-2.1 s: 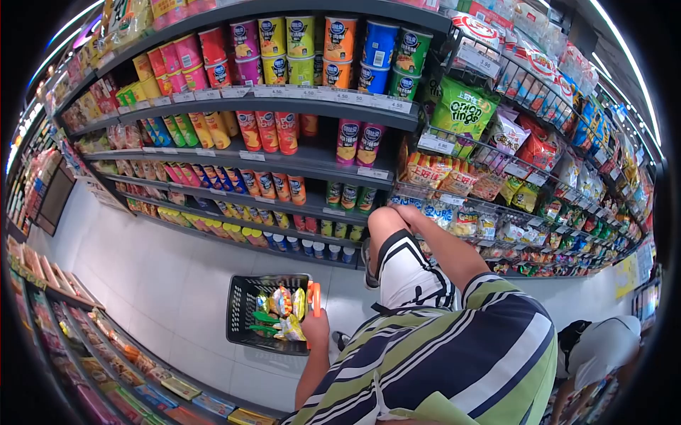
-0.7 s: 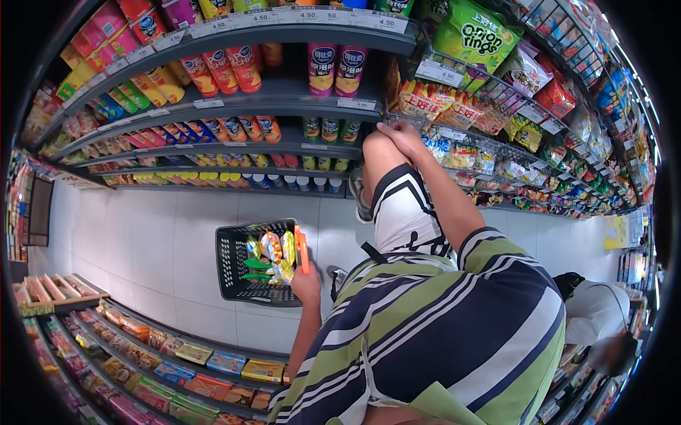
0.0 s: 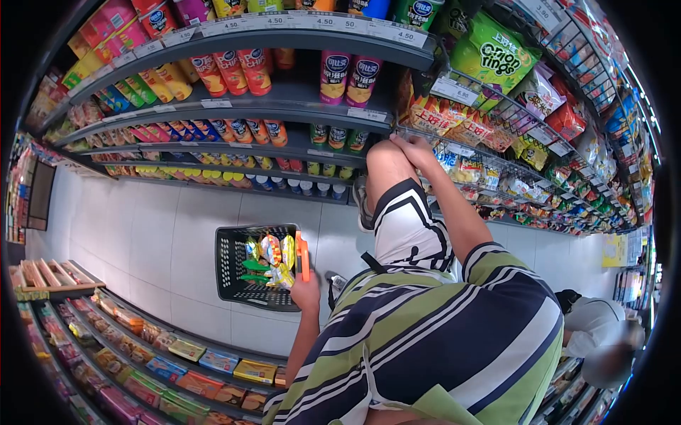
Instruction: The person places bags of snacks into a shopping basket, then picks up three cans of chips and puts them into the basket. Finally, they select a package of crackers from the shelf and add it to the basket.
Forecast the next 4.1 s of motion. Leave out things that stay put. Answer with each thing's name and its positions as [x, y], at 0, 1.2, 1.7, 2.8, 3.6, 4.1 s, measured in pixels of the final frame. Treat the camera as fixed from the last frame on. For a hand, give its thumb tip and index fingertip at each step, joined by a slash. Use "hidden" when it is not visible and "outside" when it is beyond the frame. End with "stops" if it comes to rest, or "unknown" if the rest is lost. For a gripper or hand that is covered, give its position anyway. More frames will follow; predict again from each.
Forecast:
right hand: [393, 136]/[407, 145] [398, 134]/[393, 142] [397, 144]/[386, 151] [374, 190]/[378, 181] [364, 192]/[370, 185] [366, 186]/[374, 176]

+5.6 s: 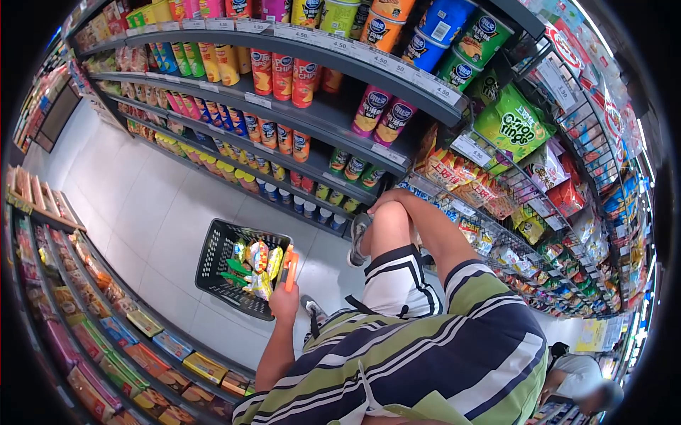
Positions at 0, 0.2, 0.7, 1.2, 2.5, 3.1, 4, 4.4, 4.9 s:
left hand: [294, 283]/[288, 289] [293, 283]/[288, 289] [294, 283]/[288, 289] [293, 283]/[288, 289] [293, 283]/[288, 289] [291, 282]/[286, 287] [290, 283]/[286, 287] [283, 278]/[276, 285] [278, 280]/[270, 285]
right hand: [371, 213]/[381, 212] [371, 212]/[379, 213] [371, 210]/[378, 212] [370, 209]/[376, 213] [372, 193]/[375, 205] [386, 190]/[377, 204] [378, 174]/[392, 162] [393, 131]/[424, 119] [392, 118]/[409, 107]

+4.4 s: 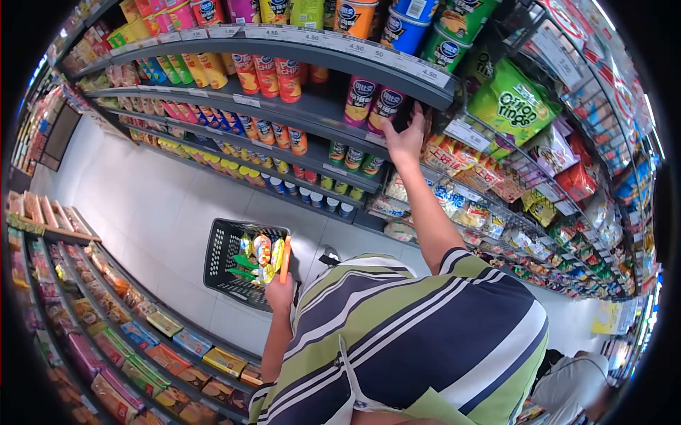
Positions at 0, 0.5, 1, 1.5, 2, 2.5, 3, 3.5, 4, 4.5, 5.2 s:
purple chip can: [386, 108] [386, 111] [387, 114] [393, 110] [402, 125] [399, 130] [393, 129] [370, 127] [285, 166] [243, 208] [217, 242]
purple chip can: [359, 101] [359, 101] [359, 101] [360, 100] [359, 97] [355, 104] [294, 156] [233, 283] [232, 302] [224, 305] [221, 287]
left hand: [288, 273]/[282, 281] [284, 275]/[276, 281] [289, 260]/[272, 252] [365, 107]/[338, 83] [376, 89]/[366, 80] [371, 115]/[341, 85] [306, 165]/[254, 147] [228, 284]/[205, 300] [224, 304]/[210, 322] [222, 303]/[209, 321] [222, 280]/[210, 290]
right hand: [383, 120]/[416, 104] [381, 106]/[400, 92] [376, 99]/[386, 90] [379, 123]/[397, 102] [387, 141]/[420, 112] [382, 148]/[417, 119] [380, 147]/[413, 117] [360, 140]/[382, 108] [285, 172]/[290, 126] [242, 209]/[232, 179] [222, 235]/[226, 217]

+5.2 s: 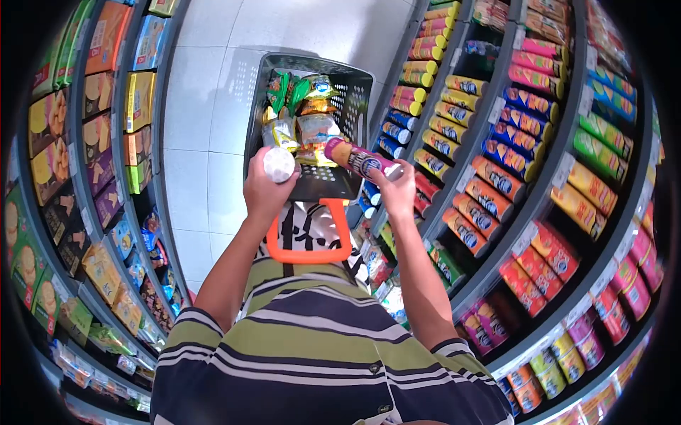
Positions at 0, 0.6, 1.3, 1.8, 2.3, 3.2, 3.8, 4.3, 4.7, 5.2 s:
purple chip can: [362, 161] [336, 86] [330, 84] [307, 75] [310, 68] [310, 68] hidden hidden hidden hidden
purple chip can: [279, 165] [302, 150] [302, 142] [300, 142] [306, 116] [296, 76] [304, 72] [301, 70] [314, 71] [314, 71]
left hand: [294, 174]/[268, 147] [309, 172]/[284, 154] [310, 168]/[285, 150] [308, 171]/[284, 153] [314, 147]/[292, 128] [324, 165]/[321, 156] [317, 172]/[314, 163] [317, 175]/[313, 166] [338, 201]/[331, 189] [348, 257]/[342, 242]
right hand: [373, 171]/[396, 163] [338, 92]/[360, 96] [333, 90]/[352, 94] [311, 74]/[327, 71] [319, 110]/[327, 114] [297, 78]/[301, 80] [318, 67]/[321, 70] [312, 84]/[324, 79] [325, 104]/[327, 105] [331, 184]/[331, 179]

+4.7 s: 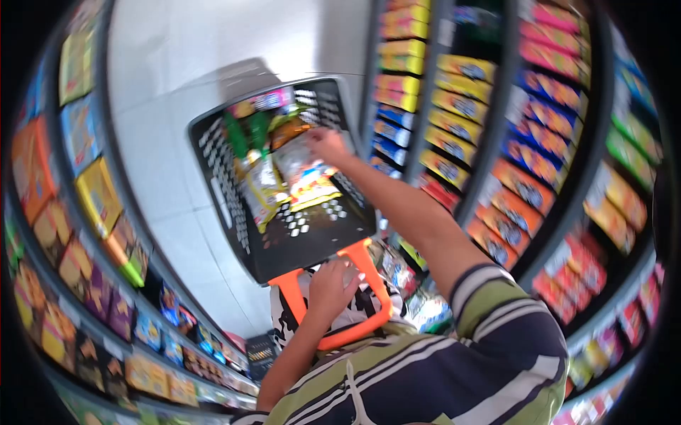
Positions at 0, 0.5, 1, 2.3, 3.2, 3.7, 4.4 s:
black shopping basket with orange handle: [287, 178] [300, 188] [319, 227] [331, 241] [315, 234] [311, 213] [313, 172]
left hand: [360, 279]/[348, 266] [385, 329]/[375, 313] [370, 322]/[361, 311] [361, 332]/[346, 326] [367, 329]/[356, 323] [371, 311]/[355, 304] [356, 301]/[339, 298]
right hand: [306, 142]/[307, 139] [348, 266]/[345, 257] [367, 358]/[377, 331] [370, 320]/[366, 323] [373, 300]/[372, 294] [385, 300]/[382, 296] [557, 335]/[559, 341]

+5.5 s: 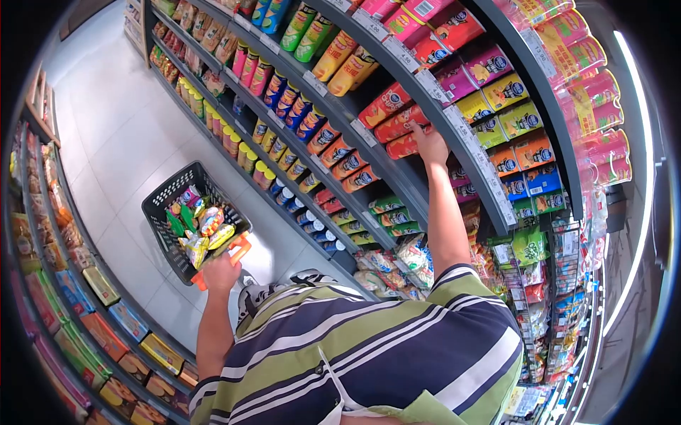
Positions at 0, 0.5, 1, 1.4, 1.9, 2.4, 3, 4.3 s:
black shopping basket with orange handle: [196, 222] [193, 220] [190, 212] stops
bunch of three red chip cans: [399, 124] [399, 124] [399, 124] [399, 124] [396, 129] [398, 127] [404, 137] [224, 170]
left hand: [236, 263]/[227, 262] [232, 259]/[224, 260] [233, 250]/[219, 247] [320, 166]/[311, 138] [396, 112]/[399, 100] [400, 119]/[400, 108] [403, 139]/[412, 114] [228, 188]/[201, 165]
right hand: [411, 124]/[429, 113] [410, 124]/[430, 114] [408, 121]/[433, 114] [424, 129]/[437, 128] [416, 135]/[420, 128] [410, 145]/[415, 124] [409, 162]/[420, 136] [236, 178]/[223, 147]

